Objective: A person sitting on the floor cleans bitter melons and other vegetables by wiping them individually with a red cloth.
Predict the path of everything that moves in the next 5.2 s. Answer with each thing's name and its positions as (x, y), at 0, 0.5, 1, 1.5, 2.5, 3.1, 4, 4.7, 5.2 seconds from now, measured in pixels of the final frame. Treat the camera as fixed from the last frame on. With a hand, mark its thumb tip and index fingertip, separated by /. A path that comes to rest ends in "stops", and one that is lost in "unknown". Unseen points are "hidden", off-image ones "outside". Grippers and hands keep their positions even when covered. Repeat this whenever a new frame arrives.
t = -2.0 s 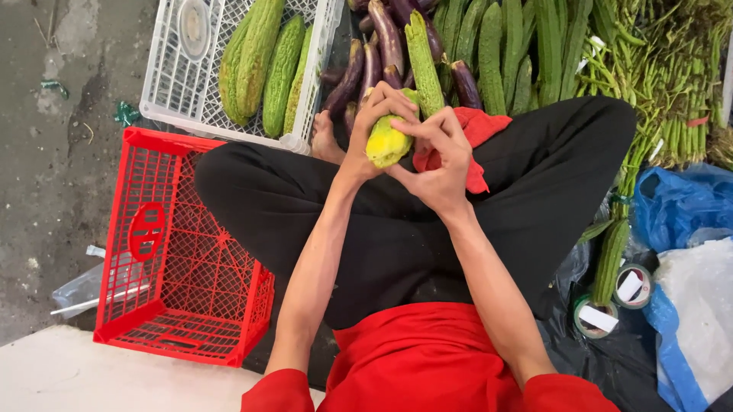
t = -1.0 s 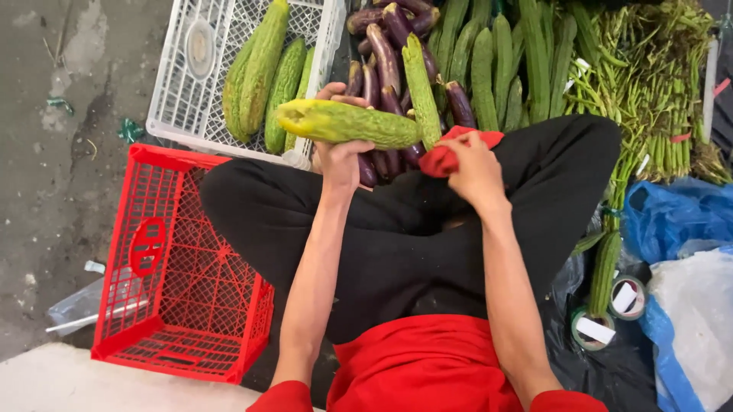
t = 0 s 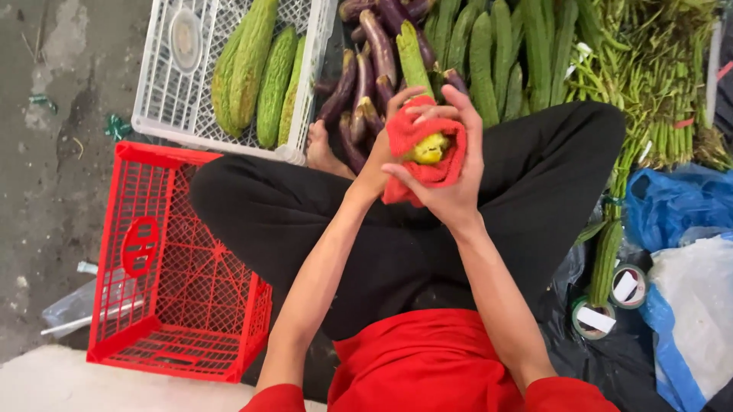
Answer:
yellow-tipped green bitter melon: (428, 147) (456, 117) (394, 120) (388, 130) (397, 130) (396, 137) (392, 136) (366, 143) (393, 145)
red cloth: (419, 154) (448, 138) (405, 145) (420, 145) (421, 142) (420, 156) (415, 178) (378, 138) (407, 142)
left hand: (431, 143)/(420, 95) (423, 157)/(421, 128) (393, 148)/(396, 136) (384, 154)/(379, 144) (393, 168)/(391, 140) (395, 173)/(387, 142) (398, 178)/(387, 143) (376, 163)/(370, 148) (386, 166)/(387, 147)
right hand: (380, 167)/(449, 95) (419, 133)/(487, 102) (378, 159)/(415, 97) (409, 163)/(410, 118) (418, 169)/(427, 83) (417, 175)/(412, 108) (414, 177)/(400, 117) (374, 161)/(380, 109) (365, 195)/(392, 103)

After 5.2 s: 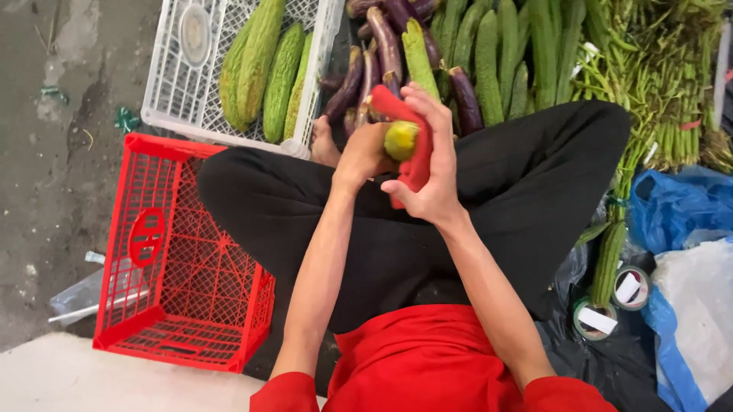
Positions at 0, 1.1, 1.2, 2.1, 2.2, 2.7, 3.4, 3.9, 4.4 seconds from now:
yellow-tipped green bitter melon: (401, 141) (420, 149) (422, 149) (417, 143) (421, 122) (410, 118) (413, 117) (440, 141) (440, 139)
red cloth: (417, 140) (415, 129) (417, 127) (406, 178) (411, 170) (403, 176) (457, 139) (478, 130) (472, 151)
left hand: (394, 163)/(395, 143) (396, 155)/(393, 143) (396, 155)/(393, 144) (393, 164)/(400, 121) (399, 159)/(396, 86) (436, 144)/(419, 92) (442, 139)/(426, 110) (446, 162)/(458, 123) (450, 158)/(458, 118)
right hand: (373, 193)/(402, 99) (391, 138)/(429, 123) (390, 140)/(432, 123) (413, 179)/(417, 136) (414, 171)/(427, 129) (416, 167)/(423, 152) (475, 127)/(482, 120) (482, 129)/(484, 123) (464, 144)/(479, 118)

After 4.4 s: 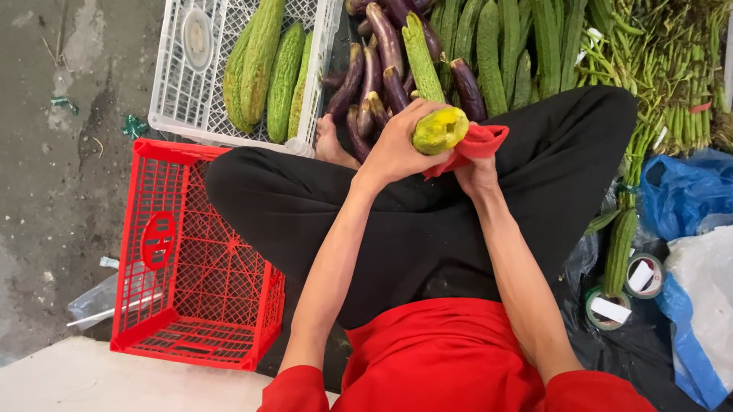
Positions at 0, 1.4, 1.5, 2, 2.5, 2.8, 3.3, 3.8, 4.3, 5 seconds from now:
yellow-tipped green bitter melon: (439, 132) (430, 127) (427, 127) (426, 122) (413, 115) (381, 107) (396, 109) (390, 103) (393, 89) (396, 96)
red cloth: (473, 143) (449, 156) (448, 156) (451, 160) (451, 103) (417, 130) (433, 122) (434, 134) (408, 129) (419, 125)
left hand: (449, 151)/(455, 110) (440, 151)/(439, 113) (439, 153)/(440, 111) (446, 153)/(437, 103) (425, 144)/(423, 94) (408, 141)/(408, 89) (424, 143)/(419, 95) (409, 133)/(407, 89) (410, 121)/(400, 88) (413, 120)/(395, 84)
right hand: (464, 136)/(479, 109) (475, 133)/(460, 125) (475, 134)/(459, 126) (475, 133)/(454, 129) (463, 100)/(473, 80) (417, 140)/(413, 122) (434, 128)/(417, 117) (441, 119)/(437, 87) (412, 141)/(410, 105) (416, 142)/(412, 109)

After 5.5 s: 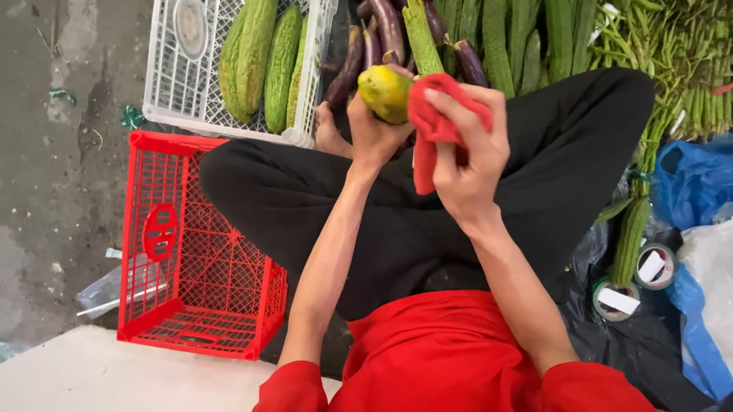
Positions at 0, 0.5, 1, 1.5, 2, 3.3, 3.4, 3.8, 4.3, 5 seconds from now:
yellow-tipped green bitter melon: (387, 95) (382, 81) (395, 88) (398, 85) (426, 88) (410, 122) (416, 116) (408, 131) (405, 118) (397, 96)
red cloth: (436, 120) (435, 127) (429, 121) (444, 133) (461, 122) (440, 128) (450, 116) (438, 137) (440, 134) (424, 125)
left hand: (425, 110)/(408, 77) (418, 99)/(400, 69) (439, 113)/(410, 77) (416, 122)/(408, 56) (436, 124)/(421, 53) (435, 134)/(438, 92) (435, 136)/(440, 83) (435, 137)/(441, 97) (435, 133)/(435, 84) (432, 118)/(431, 87)
right hand: (434, 130)/(429, 93) (443, 110)/(436, 77) (435, 114)/(415, 91) (448, 111)/(442, 83) (488, 96)/(474, 73) (444, 101)/(455, 92) (459, 89)/(464, 84) (439, 107)/(454, 97) (424, 106)/(447, 90) (414, 139)/(422, 103)

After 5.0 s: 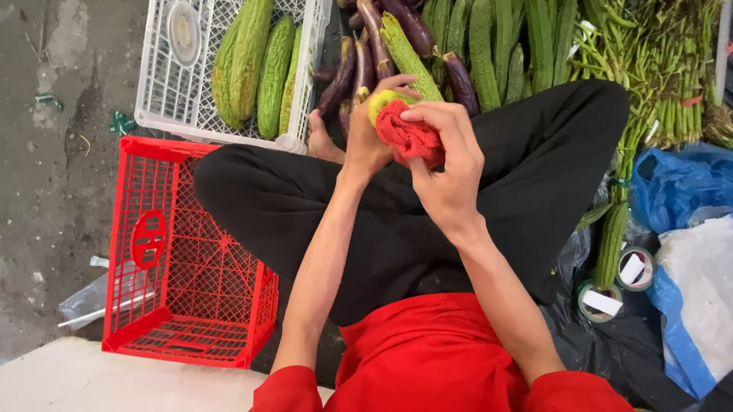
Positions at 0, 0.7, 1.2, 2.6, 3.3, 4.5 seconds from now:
yellow-tipped green bitter melon: (384, 106) (398, 120) (388, 117) (391, 124) (397, 128) (387, 116)
red cloth: (410, 134) (429, 119) (422, 118) (426, 116) (433, 116) (423, 124)
left hand: (419, 128)/(417, 97) (424, 147)/(425, 86) (428, 144)/(420, 78) (432, 150)/(421, 89) (429, 136)/(415, 96) (427, 128)/(411, 81)
right hand: (401, 148)/(408, 113) (430, 134)/(423, 100) (427, 134)/(415, 106) (420, 114)/(412, 108) (430, 110)/(421, 108) (424, 114)/(407, 120)

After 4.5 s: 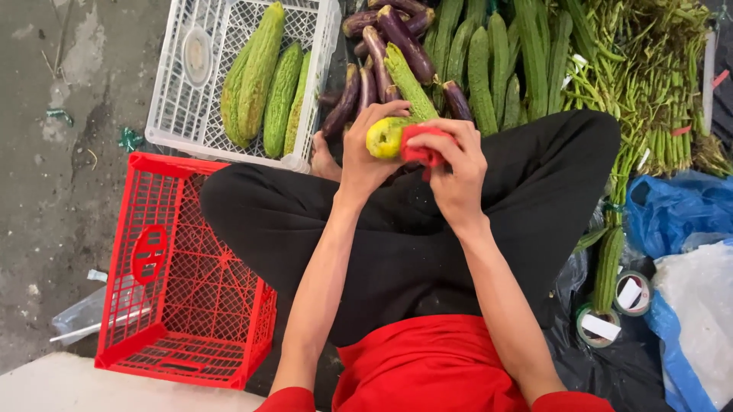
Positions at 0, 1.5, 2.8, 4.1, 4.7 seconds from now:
yellow-tipped green bitter melon: (387, 137) (395, 145) (406, 164) (401, 153) (398, 151)
red cloth: (423, 145) (429, 140) (430, 146) (442, 170) (436, 169)
left hand: (425, 149)/(411, 105) (431, 161)/(417, 109) (429, 161)/(427, 126) (411, 156)/(428, 118) (404, 152)/(427, 116)
right hand: (423, 136)/(408, 142) (425, 135)/(415, 129) (428, 143)/(414, 142) (439, 143)/(431, 121) (432, 145)/(427, 122)

